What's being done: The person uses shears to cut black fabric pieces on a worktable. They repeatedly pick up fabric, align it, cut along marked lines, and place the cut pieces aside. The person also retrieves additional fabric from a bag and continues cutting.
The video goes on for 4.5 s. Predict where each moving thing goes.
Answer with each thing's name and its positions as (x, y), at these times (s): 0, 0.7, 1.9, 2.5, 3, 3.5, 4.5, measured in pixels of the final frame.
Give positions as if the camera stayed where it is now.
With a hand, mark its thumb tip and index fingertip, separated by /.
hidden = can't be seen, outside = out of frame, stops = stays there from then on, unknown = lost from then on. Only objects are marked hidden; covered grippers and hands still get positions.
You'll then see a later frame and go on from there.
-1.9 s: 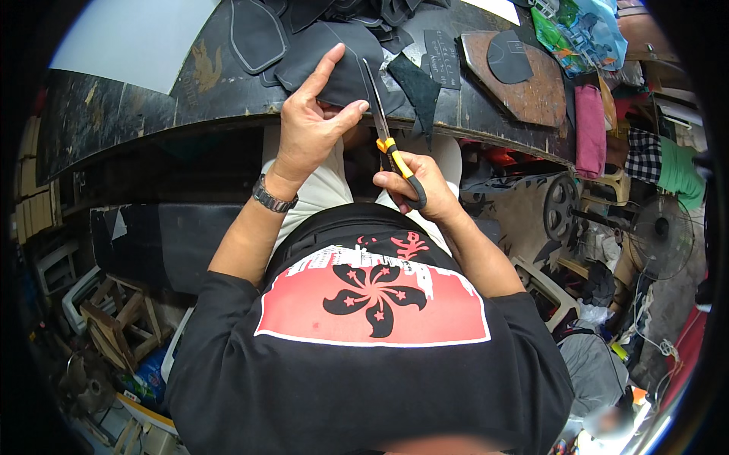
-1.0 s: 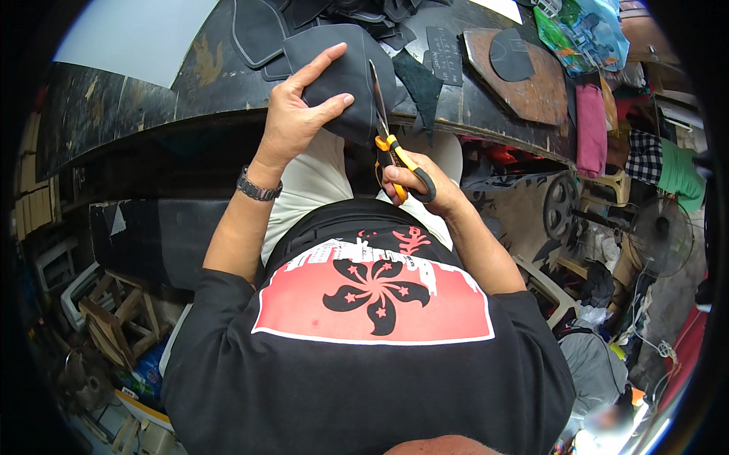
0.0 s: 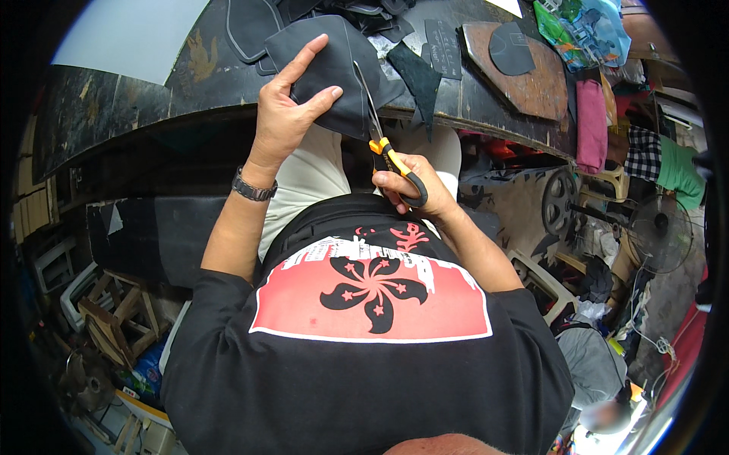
yellow and black shears: (379, 142) (381, 136) (372, 139) (373, 133) (376, 124) (378, 123) (493, 67)
rounded black fabric piece with marked outline: (327, 71) (331, 77) (326, 104) (336, 99) (342, 106) (345, 107) (244, 23)
left hand: (340, 92)/(327, 39) (349, 103)/(330, 51) (323, 85)/(325, 64) (331, 89)/(331, 58) (340, 98)/(340, 64) (344, 99)/(345, 64) (329, 82)/(338, 39)
right hand: (372, 174)/(381, 182) (367, 164)/(377, 174) (363, 169)/(373, 177) (362, 166)/(370, 172) (368, 152)/(377, 163) (368, 153)/(379, 160) (473, 92)/(504, 105)

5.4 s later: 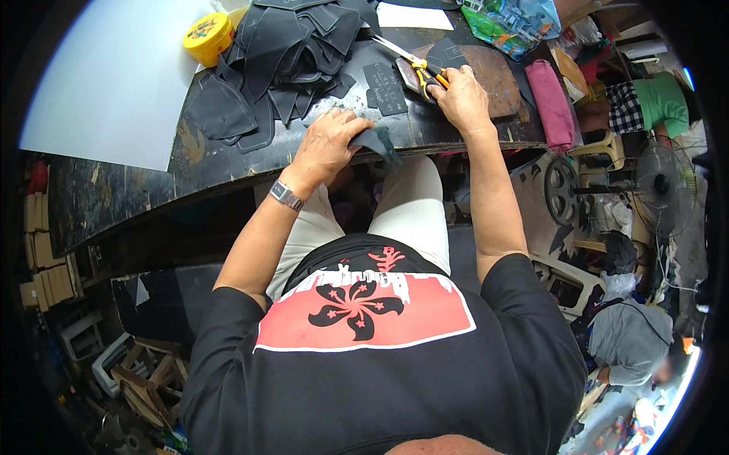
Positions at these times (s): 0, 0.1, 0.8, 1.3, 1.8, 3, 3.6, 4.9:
dark green fabric scrap: (378, 142) (375, 153) (370, 218) hidden hidden hidden hidden hidden
oblong black template with handwriting: (385, 89) (385, 89) (385, 89) (381, 82) (417, 89) (459, 56) stops
blue printed tote bag: (510, 23) (510, 23) (510, 23) (510, 23) (510, 23) (509, 2) (512, 10) (505, 1)
long pointed black fabric piece: (416, 2) (416, 2) (416, 2) (416, 2) (416, 2) (416, 2) (416, 2) outside
left hand: (357, 146)/(369, 125) (354, 156)/(370, 141) (361, 227)/(361, 214) (383, 167)/(389, 153) (374, 129)/(378, 110) (372, 133)/(374, 122) (372, 133)/(373, 124) (378, 132)/(377, 124)
right hand: (429, 87)/(445, 78) (430, 87)/(444, 75) (374, 133)/(392, 130) (382, 110)/(388, 98) (446, 82)/(445, 80) (505, 14)/outside (548, 0)/(556, 1) (412, 2)/(415, 2)

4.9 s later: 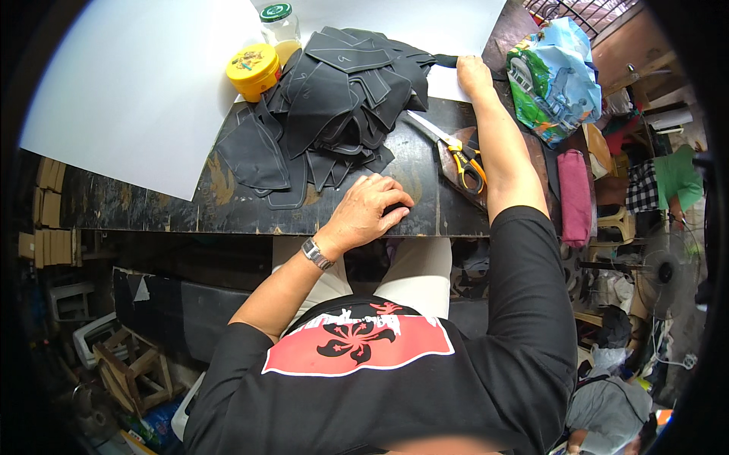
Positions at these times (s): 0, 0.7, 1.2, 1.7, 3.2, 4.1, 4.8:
long pointed black fabric piece: (442, 60) (368, 45) (339, 68) stops
left hand: (406, 213)/(406, 204) (407, 209)/(408, 201) (401, 223)/(405, 210) (384, 232)/(391, 217) stops
right hand: (461, 65)/(463, 65) (407, 36)/(400, 41) (378, 148)/(384, 119) (383, 173)/(387, 155) (548, 173)/(567, 162) (457, 166)/(467, 148) (552, 75)/(568, 77)

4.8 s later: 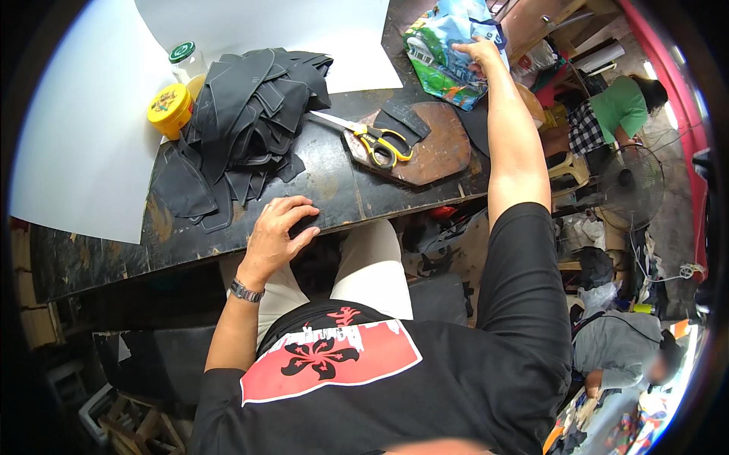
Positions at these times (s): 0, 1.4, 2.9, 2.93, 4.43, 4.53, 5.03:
blue printed tote bag: (453, 52) (566, 247) (447, 320) (446, 318) (450, 313) stops
left hand: (315, 231)/(312, 213) (314, 224)/(316, 204) (404, 328)/(394, 318) (409, 328)/(398, 320) (400, 312)/(424, 269) (399, 313)/(424, 268) (402, 310)/(425, 262)
right hand: (455, 42)/(473, 40) (680, 238)/(670, 219) (432, 299)/(442, 277) (429, 299)/(442, 276) (449, 261)/(458, 242) (448, 262)/(457, 242) (440, 284)/(451, 259)

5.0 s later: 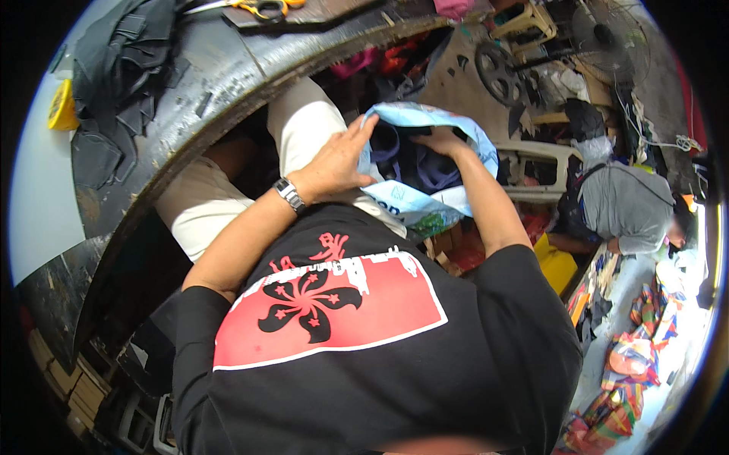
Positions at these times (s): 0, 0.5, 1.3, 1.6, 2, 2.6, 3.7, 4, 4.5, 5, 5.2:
left hand: (368, 178)/(374, 114) (366, 181)/(374, 117) (364, 149)/(374, 116) outside outside outside outside outside outside outside outside
right hand: (409, 142)/(414, 113) (408, 131)/(406, 111) (400, 139)/(402, 125) (397, 145)/(393, 125) (401, 149)/(403, 121) (400, 147)/(402, 121) (398, 152)/(399, 122) (399, 154)/(398, 122) (401, 153)/(402, 117) stops

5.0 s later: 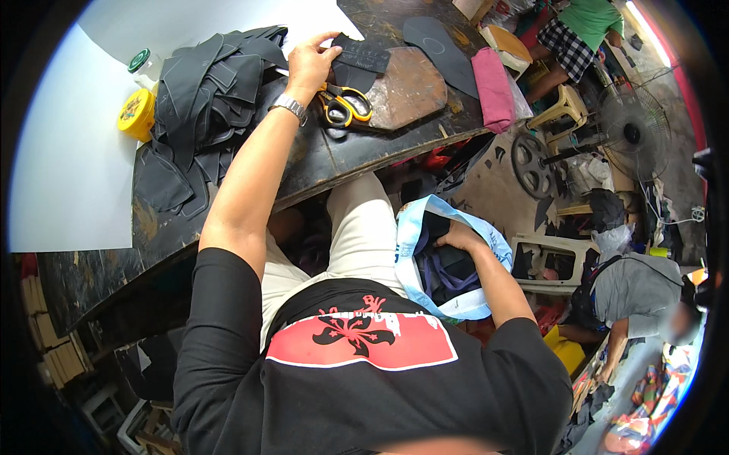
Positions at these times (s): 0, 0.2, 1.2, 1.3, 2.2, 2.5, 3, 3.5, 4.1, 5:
oblong black template with handwriting: (362, 56) (351, 59) (273, 142) stops
blue printed tote bag: (452, 257) (453, 257) (449, 260) (451, 259) (453, 269) (454, 270) (453, 272) (441, 303) (463, 301) (433, 258)
bundle of black fabric pieces: (449, 254) (449, 254) (455, 252) (454, 251) (449, 267) (441, 250) (446, 252) (488, 246) (494, 177) (400, 53)
left hand: (339, 49)/(337, 34) (331, 54)/(329, 41) (264, 156)/(249, 131) (288, 161)/(276, 133) (406, 226)/(439, 211) (413, 212)/(432, 193) (407, 203)/(419, 201) (415, 208)/(420, 205) (399, 213)/(410, 207) (403, 215)/(408, 214)
right hand: (434, 246)/(441, 213) (434, 247)/(443, 213) (438, 240)/(437, 214) (436, 237)/(435, 216) (446, 251)/(444, 223) (455, 273)/(450, 251) (473, 285)/(473, 263) (516, 279)/(527, 253) (553, 179)/(549, 152) (407, 67)/(391, 47)

